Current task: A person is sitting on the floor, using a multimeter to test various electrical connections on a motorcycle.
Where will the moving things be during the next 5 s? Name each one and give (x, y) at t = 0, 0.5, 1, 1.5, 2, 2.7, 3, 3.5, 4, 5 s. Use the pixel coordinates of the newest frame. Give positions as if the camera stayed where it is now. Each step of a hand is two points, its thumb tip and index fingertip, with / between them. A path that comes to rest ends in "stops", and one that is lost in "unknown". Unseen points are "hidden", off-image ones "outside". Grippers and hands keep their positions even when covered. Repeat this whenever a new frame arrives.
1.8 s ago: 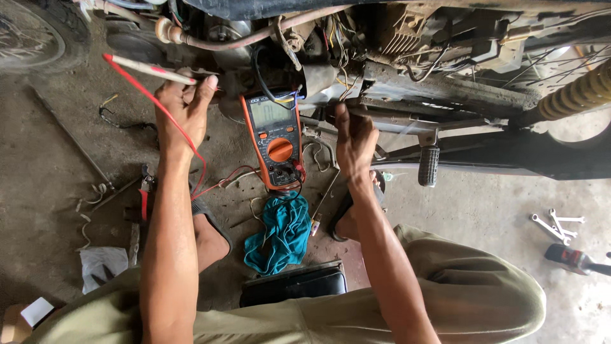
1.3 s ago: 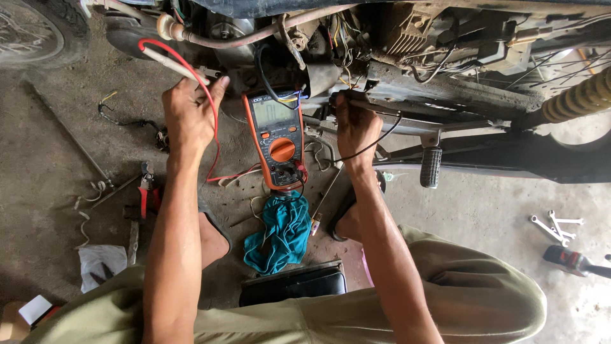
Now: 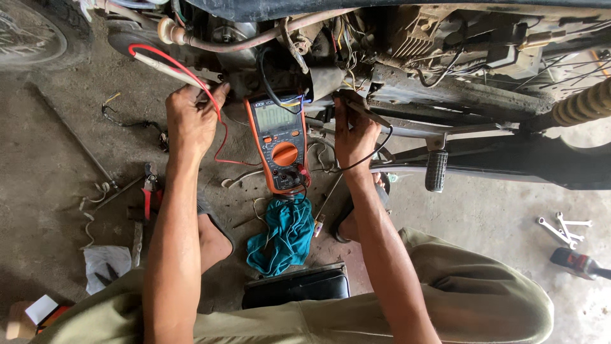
white test probe with red lead: (172, 71) (170, 72) (170, 71) (170, 71) (171, 71) (171, 71) (171, 70) (171, 71) (186, 98) (249, 179)
grey test probe with black lead: (366, 112) (364, 111) (363, 111) (363, 111) (363, 110) (363, 110) (363, 110) (362, 109) (344, 152) (378, 104)
left hand: (227, 91)/(221, 100) (225, 91)/(220, 101) (223, 93)/(220, 101) (224, 92)/(218, 102) (225, 92)/(219, 103) (224, 92)/(218, 101) (224, 92)/(217, 103) (226, 91)/(220, 102) (213, 123)/(195, 125) (304, 167)/(308, 143)
right hand: (337, 104)/(338, 104) (335, 104)/(338, 103) (335, 105)/(339, 103) (335, 105)/(337, 106) (333, 103)/(336, 103) (336, 103)/(338, 104) (333, 102)/(335, 104) (334, 104)/(336, 102) (325, 156)/(318, 154) (356, 94)/(347, 104)

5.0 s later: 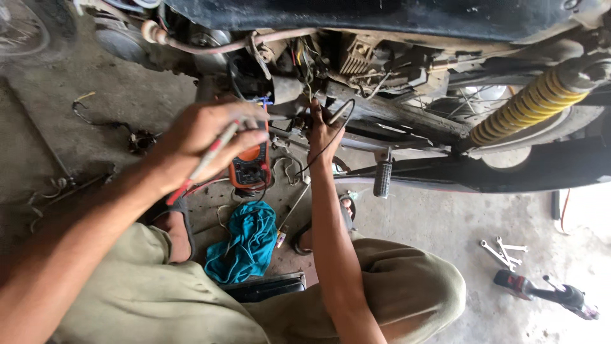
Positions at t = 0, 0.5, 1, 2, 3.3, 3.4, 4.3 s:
white test probe with red lead: (214, 151) (228, 135) (237, 124) (290, 137) (288, 135) (286, 134) (263, 111)
grey test probe with black lead: (335, 116) (331, 122) (335, 150) (313, 149) (327, 146) (327, 146) (340, 149)
left hand: (263, 144)/(268, 127) (275, 121)/(277, 107) (282, 108)/(299, 98) (305, 113)/(296, 107) (305, 122)/(296, 115) (303, 122)/(296, 116) (314, 125)/(315, 120)
right hand: (317, 106)/(310, 114) (308, 112)/(313, 111) (314, 125)/(319, 122) (301, 124)/(300, 124) (297, 131)/(300, 128) (298, 129)/(300, 127) (310, 129)/(311, 128)

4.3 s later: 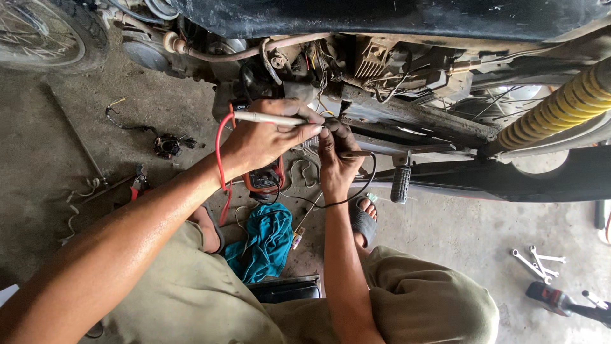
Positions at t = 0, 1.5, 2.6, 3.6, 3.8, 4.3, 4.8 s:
white test probe with red lead: (272, 118) (261, 106) (267, 109) (270, 119) (276, 128) (278, 124) (267, 115)
grey test probe with black lead: (352, 154) (352, 150) (348, 155) (341, 157) (338, 157) (343, 157) (353, 155)
left hand: (323, 131)/(324, 126) (307, 107)/(306, 99) (323, 124)/(318, 123) (325, 129)/(323, 126) (320, 129)/(317, 127) (319, 119)/(321, 126) (323, 110)/(305, 141)

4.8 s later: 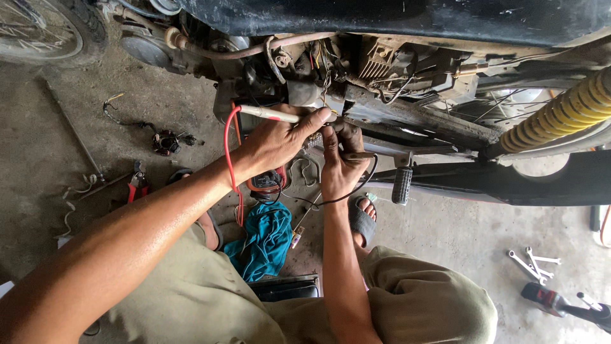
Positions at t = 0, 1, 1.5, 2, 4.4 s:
white test probe with red lead: (272, 114) (272, 112) (276, 119) (287, 137) (276, 241)
grey test probe with black lead: (357, 156) (356, 156) (348, 159) (361, 153) (397, 129)
left hand: (329, 110)/(309, 141) (331, 112)/(308, 146) (327, 111)/(322, 135) (333, 118)/(338, 115) (100, 282)/(99, 293)
right hand: (325, 132)/(326, 133) (327, 133)/(329, 134) (323, 132)/(326, 133) (335, 132)/(334, 131) (367, 93)/(369, 104)

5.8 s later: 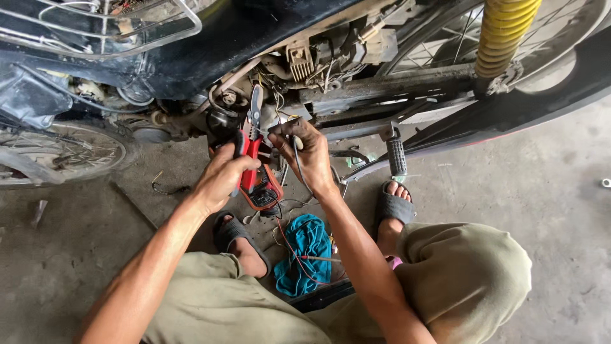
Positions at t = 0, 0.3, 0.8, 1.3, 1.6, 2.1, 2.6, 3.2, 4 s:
grey test probe with black lead: (296, 142) (302, 139) (323, 140) (302, 160) (308, 154) (289, 144) (292, 140) (310, 136) (318, 134)
red-handled wire stripper: (251, 136) (256, 129) (255, 134) (245, 134) (234, 123) (252, 136) (260, 136) (271, 131) (275, 130)
left hand: (259, 164)/(257, 162) (263, 148)/(264, 157) (237, 150)/(239, 107) (230, 153)/(225, 113) (239, 147)/(227, 129) (255, 176)/(254, 164) (258, 171)/(254, 148) (256, 160)/(261, 137) (262, 159)/(268, 132)
right hand: (270, 141)/(274, 139) (272, 137)/(277, 134) (301, 126)/(301, 126) (278, 140)/(280, 138) (284, 140)/(285, 138) (261, 143)/(265, 142) (268, 141)/(272, 139) (275, 140)/(278, 140) (279, 139)/(280, 136)

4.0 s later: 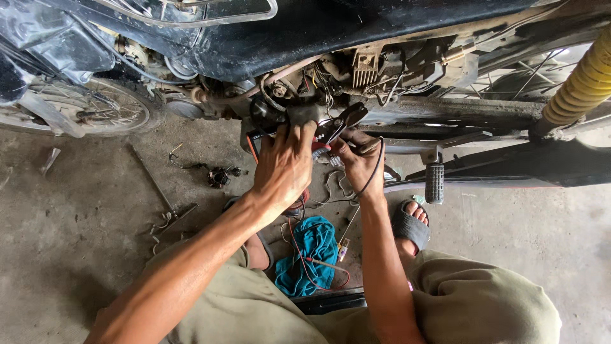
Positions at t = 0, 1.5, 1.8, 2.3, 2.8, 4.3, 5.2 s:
white test probe with red lead: (326, 264) (326, 264) (326, 264) (326, 264) hidden (217, 231) (213, 147)
grey test probe with black lead: (368, 145) (381, 155) (384, 145) (382, 164) (407, 172) (363, 138) (370, 118)
left hand: (300, 158)/(315, 132) (159, 293)/(160, 301) (221, 239)/(222, 224) (323, 252)/(333, 240) (306, 235)/(305, 231) (234, 242)/(265, 193) (224, 152)/(232, 138)
right hand: (326, 142)/(326, 139) (349, 142)/(356, 155) (358, 140)/(375, 142) (358, 155)/(359, 157) (383, 174)/(379, 166) (355, 145)/(352, 137) (363, 121)/(362, 116)

